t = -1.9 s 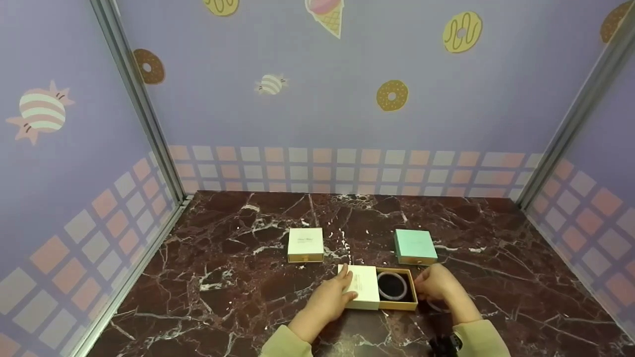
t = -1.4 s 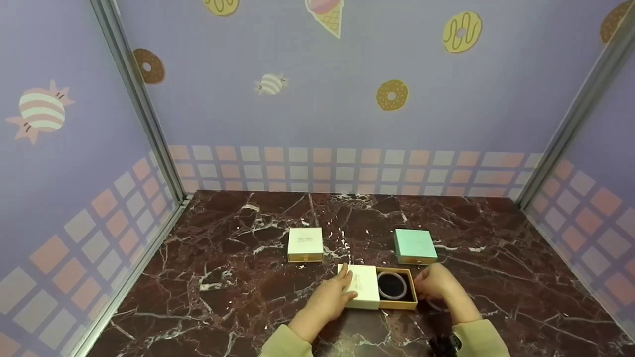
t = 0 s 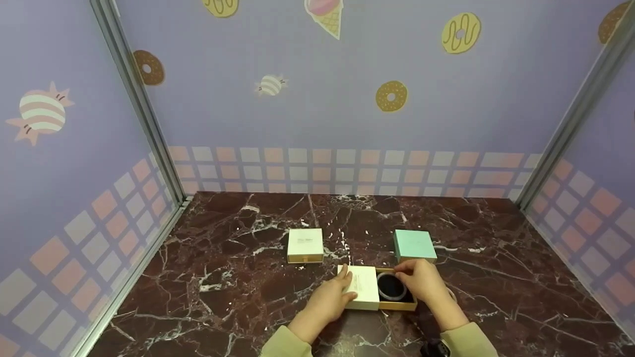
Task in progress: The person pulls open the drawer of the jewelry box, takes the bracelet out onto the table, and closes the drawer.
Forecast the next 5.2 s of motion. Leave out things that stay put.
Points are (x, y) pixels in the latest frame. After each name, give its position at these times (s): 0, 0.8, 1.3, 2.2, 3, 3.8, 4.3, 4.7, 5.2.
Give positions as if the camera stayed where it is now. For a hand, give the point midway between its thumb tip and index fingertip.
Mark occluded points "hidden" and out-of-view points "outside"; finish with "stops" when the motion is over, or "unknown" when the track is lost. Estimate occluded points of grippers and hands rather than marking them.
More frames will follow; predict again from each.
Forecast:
translucent pale bangle bracelet: (392, 287) (392, 288) (393, 287) (395, 287) (395, 285) (396, 284) (400, 280) (416, 276) (440, 278)
right hand: (393, 268) (391, 272) (391, 268) (390, 267) (394, 267) (398, 268) (402, 264) (417, 260) (439, 264)

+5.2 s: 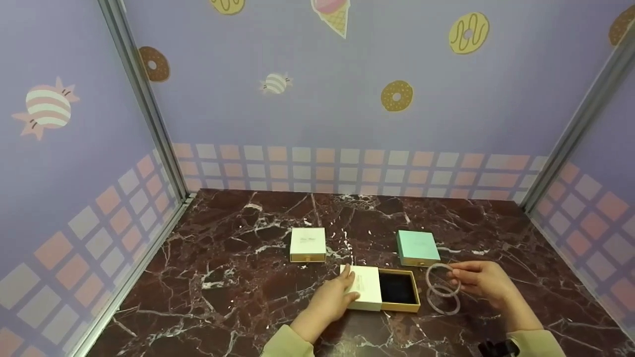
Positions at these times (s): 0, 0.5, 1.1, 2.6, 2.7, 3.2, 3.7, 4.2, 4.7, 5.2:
translucent pale bangle bracelet: (443, 280) (473, 291) (478, 299) stops
right hand: (443, 266) (474, 280) (479, 288) (481, 290) (482, 290) (482, 291) (482, 291) (483, 290) (483, 284) (478, 279)

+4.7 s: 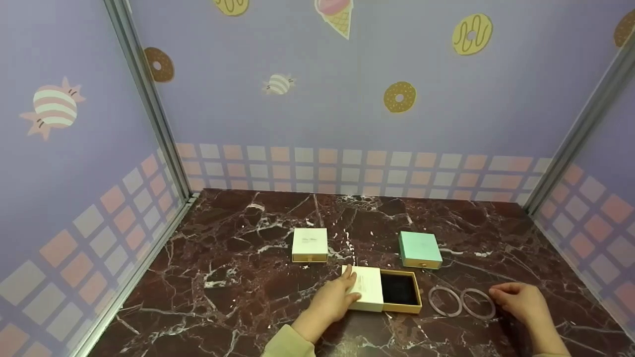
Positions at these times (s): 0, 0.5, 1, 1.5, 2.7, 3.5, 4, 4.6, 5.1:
right hand: (486, 285) (480, 281) (465, 280) (443, 276) (415, 280) (411, 284) (410, 284) stops

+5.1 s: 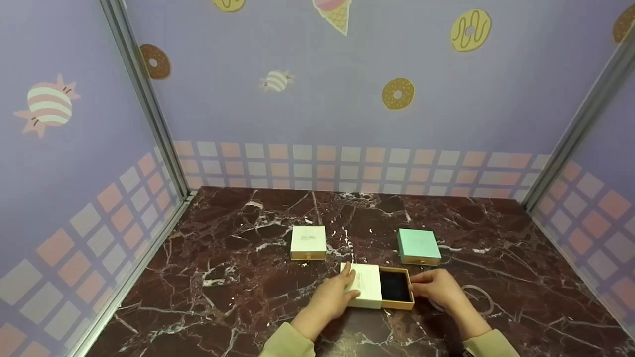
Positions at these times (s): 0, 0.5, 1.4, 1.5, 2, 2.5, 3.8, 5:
right hand: (405, 281) (403, 281) (399, 281) (398, 281) (397, 281) (394, 280) (386, 280) (381, 279)

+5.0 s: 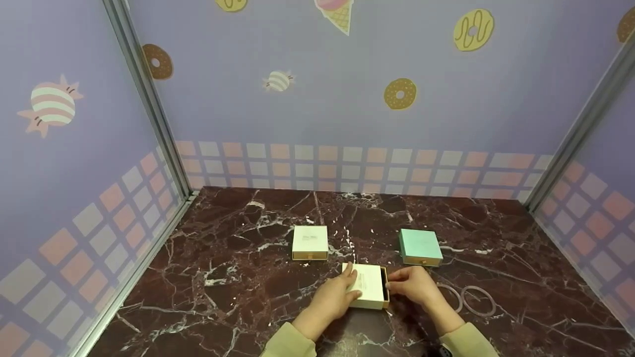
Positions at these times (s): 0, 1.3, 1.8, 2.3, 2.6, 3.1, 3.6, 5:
left hand: (355, 278) (355, 277) (355, 277) (355, 277) (355, 277) (357, 282) (356, 282) (336, 267)
right hand: (382, 280) (379, 280) (378, 280) (378, 280) (379, 270) (378, 259) (377, 260) (376, 276)

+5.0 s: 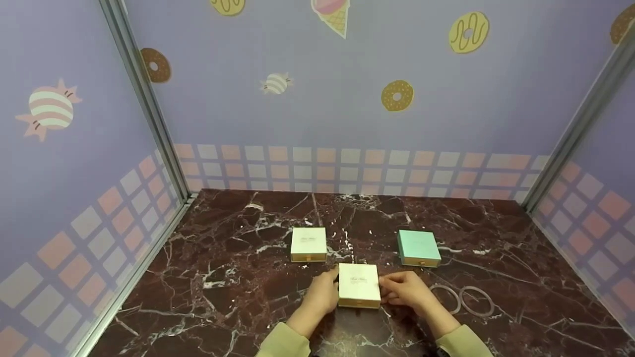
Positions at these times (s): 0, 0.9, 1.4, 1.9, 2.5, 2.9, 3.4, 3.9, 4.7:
cream jewelry box with drawer: (358, 285) (360, 283) (360, 279) (359, 263) (357, 248) stops
left hand: (335, 269) (340, 271) (341, 266) (340, 252) (339, 237) (338, 234) (338, 233) (352, 220) (390, 232)
right hand: (374, 277) (373, 275) (373, 271) (372, 256) (370, 241) (369, 238) (369, 237) (386, 224) (436, 236)

